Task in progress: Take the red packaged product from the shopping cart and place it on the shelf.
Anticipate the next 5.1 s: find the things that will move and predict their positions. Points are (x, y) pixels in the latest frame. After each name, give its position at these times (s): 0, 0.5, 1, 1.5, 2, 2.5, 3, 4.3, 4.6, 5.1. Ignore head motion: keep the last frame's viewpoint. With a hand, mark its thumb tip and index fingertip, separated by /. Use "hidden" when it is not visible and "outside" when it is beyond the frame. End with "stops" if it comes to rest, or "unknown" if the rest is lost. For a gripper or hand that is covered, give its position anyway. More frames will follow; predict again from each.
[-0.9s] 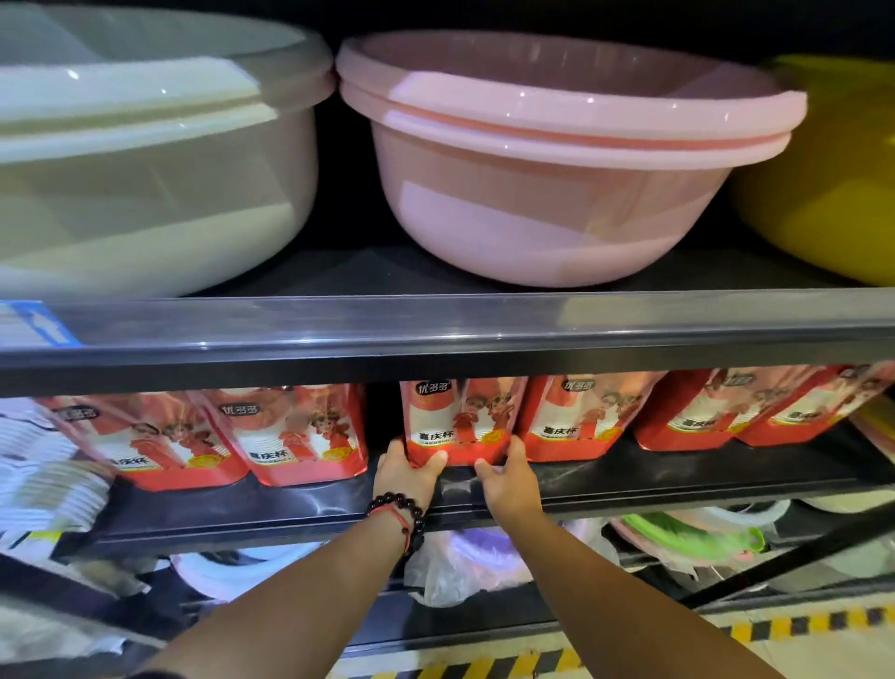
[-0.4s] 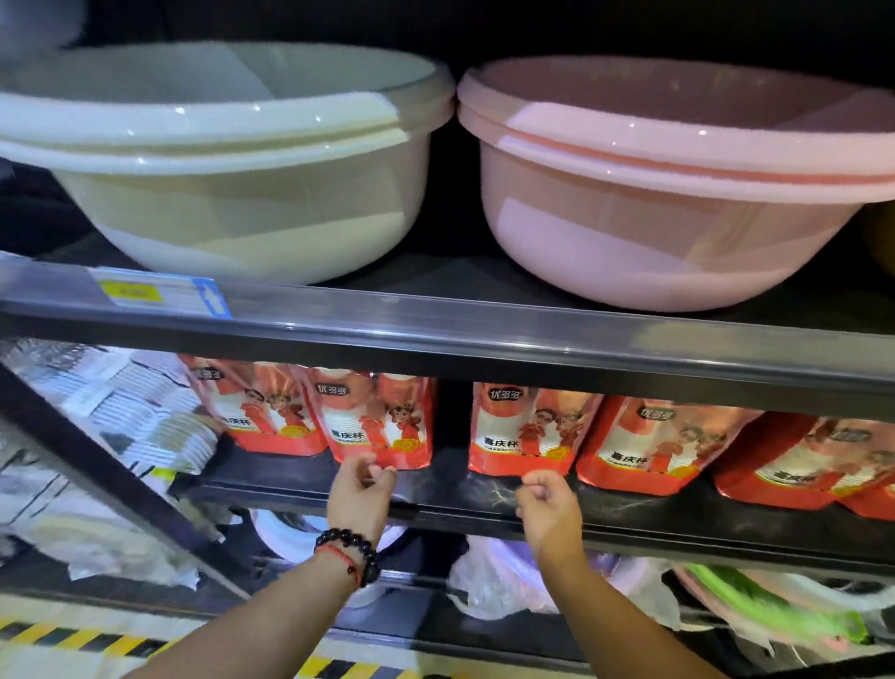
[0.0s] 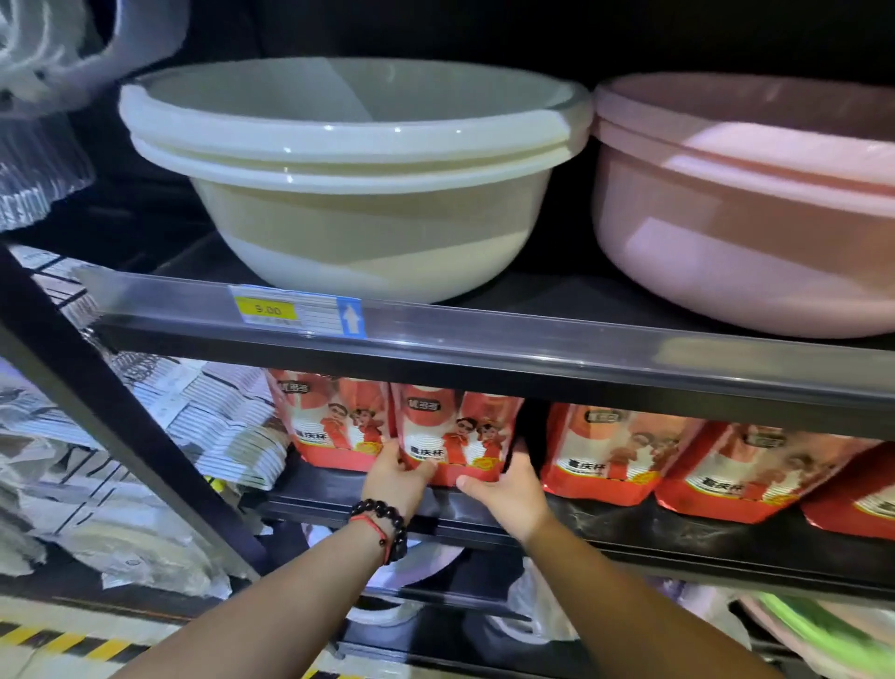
red pack of paper cups: (454, 434) (463, 437) (468, 437) (467, 437) (463, 433) (463, 433) (463, 433) (474, 436) (455, 440) (455, 440)
left hand: (434, 462)/(421, 462) (459, 464)/(443, 456) (459, 469)/(445, 461) (465, 465)/(446, 454) (442, 486)/(421, 466) (331, 431)/(304, 421) (334, 439)/(306, 425) (355, 445)/(344, 462) (408, 485)/(393, 485) (640, 487)/(620, 498)
right hand: (452, 483)/(480, 468) (468, 478)/(482, 462) (471, 476)/(480, 462) (471, 472)/(481, 457) (468, 487)/(500, 480) (336, 450)/(370, 446) (343, 458)/(369, 448) (448, 460)/(472, 474) (504, 481)/(515, 502) (705, 520)/(754, 524)

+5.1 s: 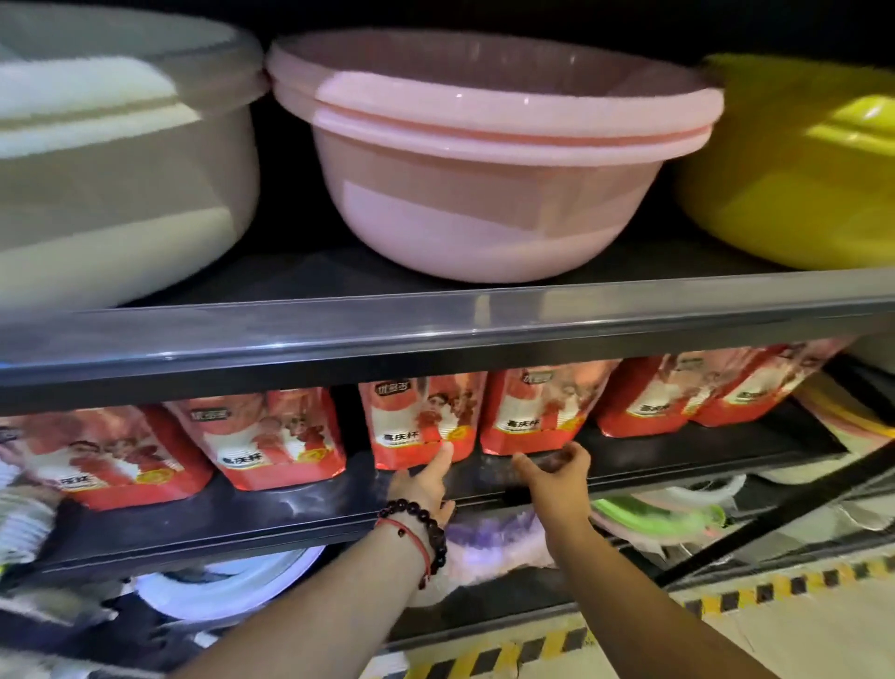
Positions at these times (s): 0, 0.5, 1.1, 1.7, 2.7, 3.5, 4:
red pack of paper cups: (422, 419) (425, 417) (425, 417) (423, 421) (446, 418) stops
red pack of paper cups: (664, 393) (664, 393) (664, 393) (664, 393) (643, 394) (648, 394) (669, 388)
red pack of paper cups: (762, 382) (762, 382) (762, 382) (762, 382) (714, 387) (699, 389) (700, 382)
left hand: (454, 443)/(444, 457) (452, 427)/(417, 450) (465, 441)/(382, 437) (454, 459)/(389, 449) (703, 414)/(655, 417) (694, 392)/(652, 413) (694, 424)/(685, 432)
right hand: (513, 457)/(555, 449) (519, 440)/(574, 428) (513, 433)/(577, 415) (530, 436)/(586, 410) (744, 405)/(786, 387) (732, 404)/(769, 397) (745, 405)/(762, 403)

